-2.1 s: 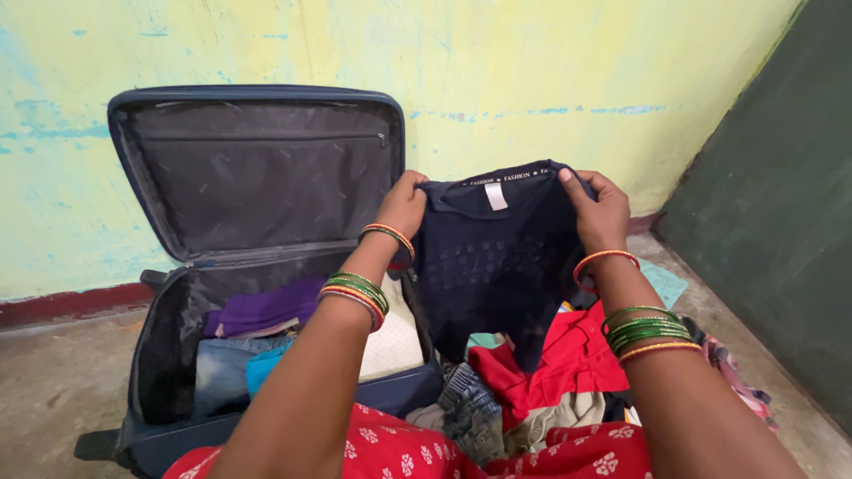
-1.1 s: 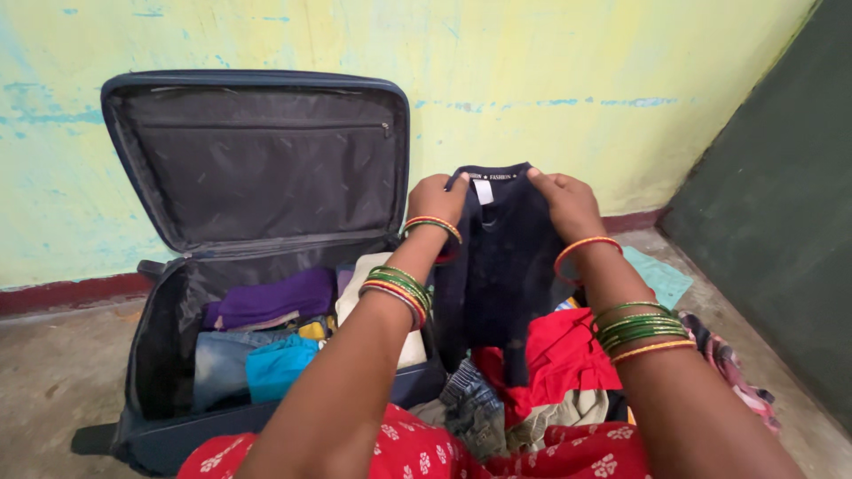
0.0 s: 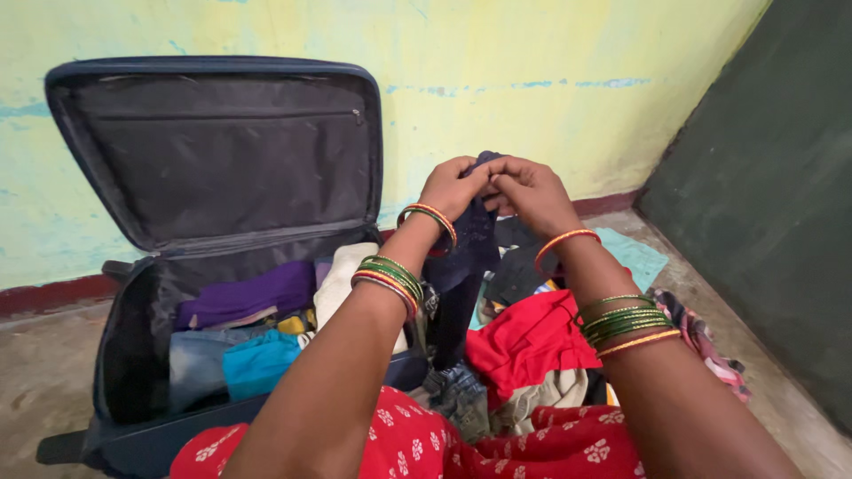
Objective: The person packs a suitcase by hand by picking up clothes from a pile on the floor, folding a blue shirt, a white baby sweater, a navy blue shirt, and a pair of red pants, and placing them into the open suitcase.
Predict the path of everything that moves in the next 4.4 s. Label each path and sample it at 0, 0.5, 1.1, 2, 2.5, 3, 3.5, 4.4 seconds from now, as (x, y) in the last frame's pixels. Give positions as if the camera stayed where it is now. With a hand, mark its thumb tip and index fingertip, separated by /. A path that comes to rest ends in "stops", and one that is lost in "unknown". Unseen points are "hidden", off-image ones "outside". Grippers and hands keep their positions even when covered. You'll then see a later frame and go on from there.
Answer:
navy blue shirt: (463, 259) (488, 259) (488, 265) (447, 254) (439, 257) (443, 260) (444, 261) (474, 245)
left hand: (488, 169)/(483, 178) (508, 183)/(520, 176) (476, 191)/(475, 179) (407, 163)/(406, 152) (406, 176)/(389, 175) (433, 162)/(434, 181) (441, 164)/(437, 171) (485, 227)/(467, 207)
right hand: (497, 177)/(484, 175) (513, 196)/(531, 163) (490, 187)/(492, 180) (449, 160)/(451, 170) (441, 154)/(446, 170) (442, 154)/(445, 168) (452, 162)/(455, 172) (484, 164)/(501, 168)

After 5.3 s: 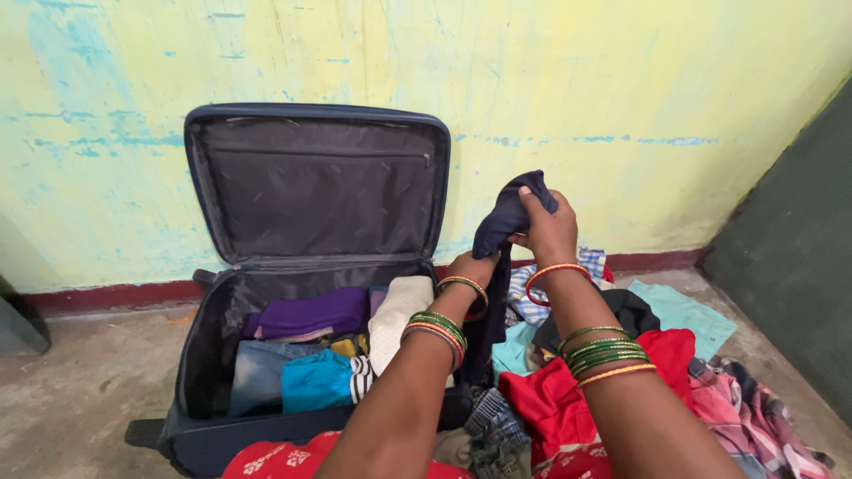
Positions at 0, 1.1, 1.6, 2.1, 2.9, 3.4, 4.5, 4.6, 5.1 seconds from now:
navy blue shirt: (503, 233) (466, 249) (508, 257) (495, 232) (472, 247) (492, 268) (482, 253) (479, 256) (497, 271)
left hand: (500, 251)/(487, 259) (441, 242)/(437, 221) (497, 267)/(508, 252) (459, 225)/(460, 246) (462, 231)/(442, 213) (489, 237)/(482, 228) (463, 224)/(451, 231) (469, 229)/(440, 231) (476, 223)/(479, 230)
right hand: (525, 189)/(525, 195) (500, 233)/(497, 239) (513, 228)/(495, 243) (513, 208)/(498, 213) (502, 241)/(509, 248) (489, 227)/(474, 247) (506, 237)/(502, 246) (500, 243)/(504, 248) (510, 221)/(486, 241)

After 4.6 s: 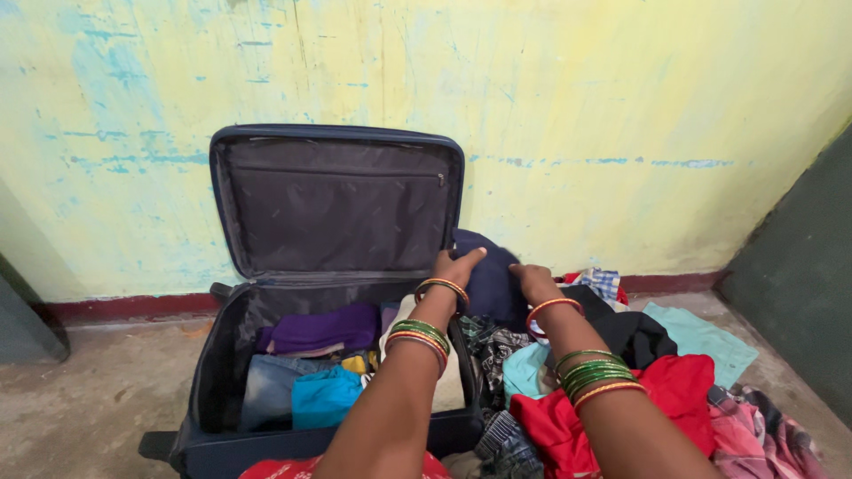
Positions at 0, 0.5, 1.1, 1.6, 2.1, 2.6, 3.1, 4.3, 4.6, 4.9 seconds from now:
navy blue shirt: (493, 277) (510, 293) (504, 302) (473, 313) (380, 290) (352, 310) (350, 361) (343, 364) stops
left hand: (482, 249)/(453, 251) (490, 243)/(492, 251) (485, 274)/(487, 257) (458, 290)/(451, 253) (382, 262)/(350, 245) (343, 291)/(334, 290) (331, 344)/(319, 350) (364, 284)/(370, 285) (387, 239)/(402, 239) (457, 246)/(465, 251)
right hand: (513, 263)/(517, 268) (524, 242)/(499, 262) (507, 282)/(506, 263) (482, 291)/(469, 268) (393, 280)/(408, 270) (366, 292)/(377, 278) (364, 343)/(364, 329) (413, 280)/(405, 282) (480, 252)/(467, 250) (548, 266)/(532, 265)

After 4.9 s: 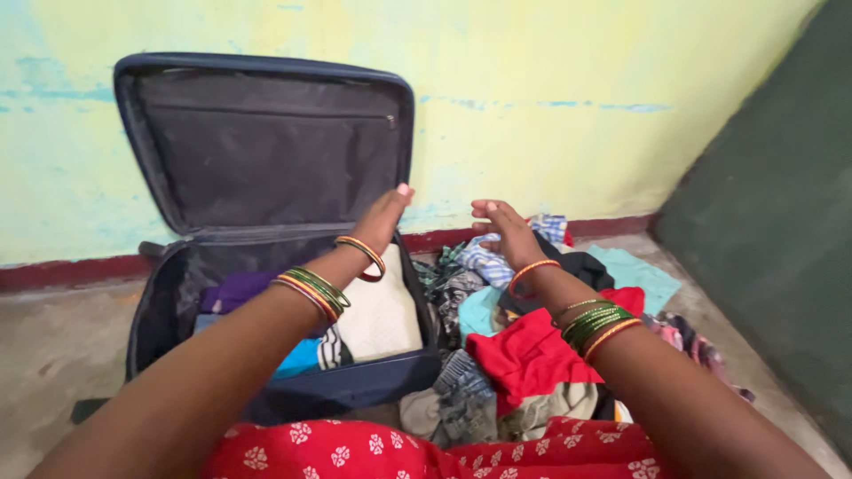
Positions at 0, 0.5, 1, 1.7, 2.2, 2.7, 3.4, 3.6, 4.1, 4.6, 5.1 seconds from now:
red drawstring pants: (535, 357) (535, 357) (550, 346) (560, 321) (530, 263) (490, 279) (455, 262) (449, 266) (444, 268) (444, 249) (464, 266)
left hand: (401, 189)/(410, 197) (504, 245)/(503, 246) (535, 288)/(526, 306) (528, 287)/(516, 264) (529, 178)/(517, 172) (504, 218)/(467, 209) (425, 203)/(426, 193) (427, 198)/(427, 191) (420, 191)/(412, 172) (385, 163)/(390, 159) (463, 217)/(452, 222)
right hand: (493, 206)/(478, 207) (528, 262)/(525, 258) (566, 349)/(550, 320) (519, 254)/(523, 245) (531, 250)/(541, 232) (528, 181)/(520, 191) (495, 167)/(495, 181) (483, 181)/(488, 193) (471, 242)/(464, 214) (474, 212)/(465, 202) (489, 162)/(490, 179)

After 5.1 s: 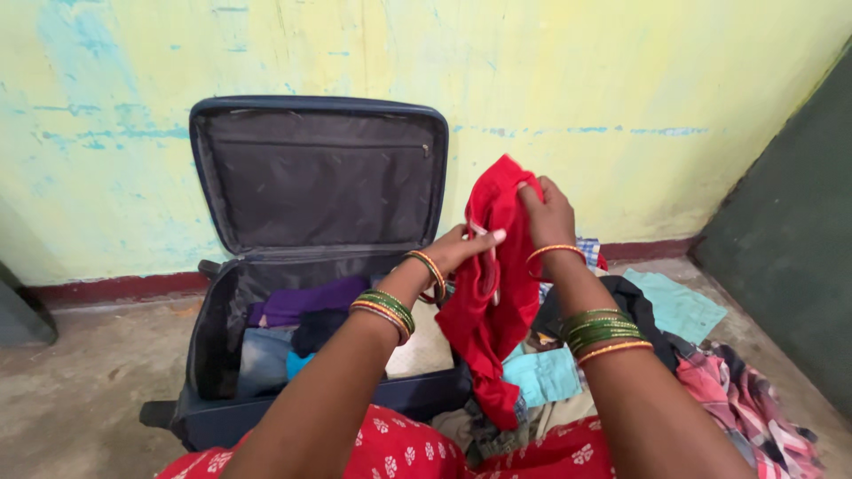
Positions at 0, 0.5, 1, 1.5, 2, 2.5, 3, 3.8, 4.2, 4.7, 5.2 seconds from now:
red drawstring pants: (495, 279) (502, 268) (465, 258) (449, 259) (452, 266) (454, 260) (438, 285) (440, 292) (439, 285) (450, 281) (458, 285)
left hand: (497, 236)/(487, 240) (455, 267)/(452, 258) (399, 171)/(398, 169) (386, 172)/(388, 175) (422, 244)/(423, 216) (375, 188)/(390, 209) (361, 207)/(369, 216) (382, 196)/(378, 201) (386, 191)/(388, 195) (414, 184)/(407, 182) (439, 195)/(426, 197)
right hand: (523, 185)/(524, 201) (571, 168)/(556, 165) (511, 205)/(523, 181) (510, 210)/(506, 216) (525, 167)/(506, 164) (528, 175)/(511, 174) (512, 192)/(500, 200) (488, 205)/(495, 200) (507, 198)/(512, 199) (491, 194)/(512, 186) (506, 190)/(524, 195)

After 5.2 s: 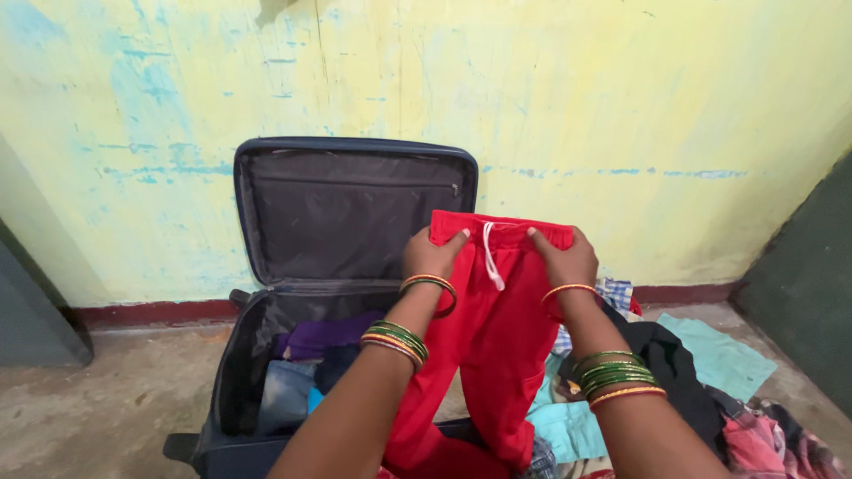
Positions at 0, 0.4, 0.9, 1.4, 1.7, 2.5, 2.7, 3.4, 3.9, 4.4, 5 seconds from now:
red drawstring pants: (482, 322) (480, 323) (472, 324) (473, 338) (474, 339) (469, 331) (475, 327) (502, 334) (502, 308) (501, 303) (514, 322)
left hand: (465, 233)/(451, 234) (469, 225)/(459, 225) (431, 226)/(429, 224) (495, 255)/(464, 231) (493, 269)/(470, 243) (471, 226)/(443, 226) (474, 231)/(457, 218) (504, 227)/(490, 214) (474, 194)/(476, 180) (492, 227)/(495, 221) (519, 254)/(520, 239)
right hand: (531, 230)/(549, 234) (502, 229)/(519, 231) (508, 236)/(526, 235) (508, 231)/(524, 232) (500, 234)/(517, 232) (475, 226)/(493, 218) (488, 223)/(508, 213) (545, 246)/(531, 227) (507, 245)/(509, 235) (519, 216)/(523, 211) (526, 233)/(525, 233)

